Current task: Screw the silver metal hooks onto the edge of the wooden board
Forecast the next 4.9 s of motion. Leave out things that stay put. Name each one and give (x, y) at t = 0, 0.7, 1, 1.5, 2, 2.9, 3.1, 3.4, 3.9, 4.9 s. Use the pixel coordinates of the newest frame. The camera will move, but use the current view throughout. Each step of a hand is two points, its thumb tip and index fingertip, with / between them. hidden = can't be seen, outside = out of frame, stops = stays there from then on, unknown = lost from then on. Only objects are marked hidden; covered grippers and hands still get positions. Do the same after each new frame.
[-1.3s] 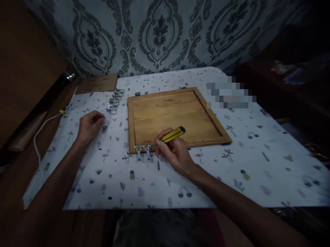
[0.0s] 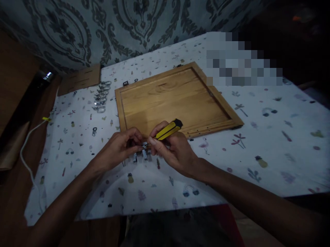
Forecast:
left hand: (143, 147)/(142, 143) (144, 147)/(139, 149) (144, 147)/(141, 151) (142, 147)/(142, 150) (143, 147)/(144, 150) (148, 158)/(141, 143) stops
right hand: (148, 138)/(151, 148) (148, 139)/(154, 150) (147, 139)/(152, 150) (148, 139)/(152, 148) (148, 139)/(151, 145) (148, 139)/(150, 143) (147, 139)/(151, 143) (147, 139)/(151, 141) (147, 140)/(150, 141) (150, 138)/(154, 137)

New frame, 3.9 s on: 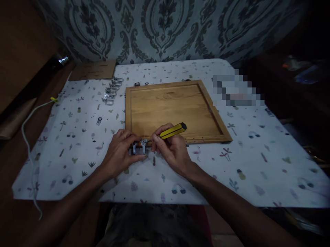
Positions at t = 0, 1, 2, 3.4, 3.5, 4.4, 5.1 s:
yellow and black screwdriver: (170, 132) (174, 132) (169, 133) (157, 129) (158, 128) (148, 130) (148, 132)
right hand: (153, 135)/(153, 137) (157, 132)/(159, 133) (151, 137)/(153, 136) (141, 135)/(148, 136) (145, 132)/(149, 132) (142, 134)/(142, 127) (138, 140)/(144, 131)

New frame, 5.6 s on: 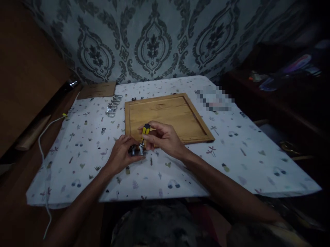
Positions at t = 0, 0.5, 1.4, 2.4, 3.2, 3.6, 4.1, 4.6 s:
yellow and black screwdriver: (145, 133) (149, 131) (151, 135) (145, 131) (142, 132) (149, 128) stops
right hand: (140, 137)/(141, 133) (148, 131)/(141, 128) (146, 139)/(146, 132) (141, 133)/(141, 125) (135, 133)/(138, 127) (144, 123)/(145, 120) stops

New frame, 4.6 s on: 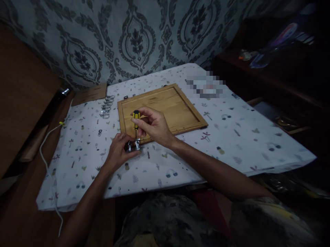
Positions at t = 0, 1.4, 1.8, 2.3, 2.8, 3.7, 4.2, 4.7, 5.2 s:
right hand: (128, 120)/(134, 116) (125, 126)/(134, 120) (128, 123)/(129, 119) (125, 125)/(137, 120) (123, 126)/(131, 122) (127, 125)/(127, 119) (129, 126)/(129, 119) (130, 128)/(135, 121) (130, 128)/(133, 121)

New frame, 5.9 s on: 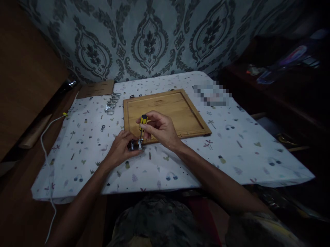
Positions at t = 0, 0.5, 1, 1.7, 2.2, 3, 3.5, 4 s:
yellow and black screwdriver: (143, 126) (134, 124) (134, 124) (137, 124) (154, 145) (149, 149) stops
right hand: (138, 126)/(141, 121) (129, 125)/(131, 120) (128, 125)/(128, 121) (127, 124)/(138, 120) (150, 146)/(142, 140) (152, 151)/(143, 141) stops

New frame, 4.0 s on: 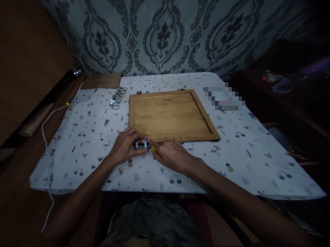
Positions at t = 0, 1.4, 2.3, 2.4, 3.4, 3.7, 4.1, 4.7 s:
yellow and black screwdriver: (153, 148) (158, 125) (146, 123) (146, 123) (155, 118) (154, 120) (152, 122) (147, 120)
right hand: (156, 151)/(148, 141) (155, 119)/(156, 123) (138, 121)/(151, 124) (138, 121)/(148, 122) (149, 114)/(159, 114) (147, 119)/(156, 118) (146, 120)/(154, 119) (139, 120)/(146, 116)

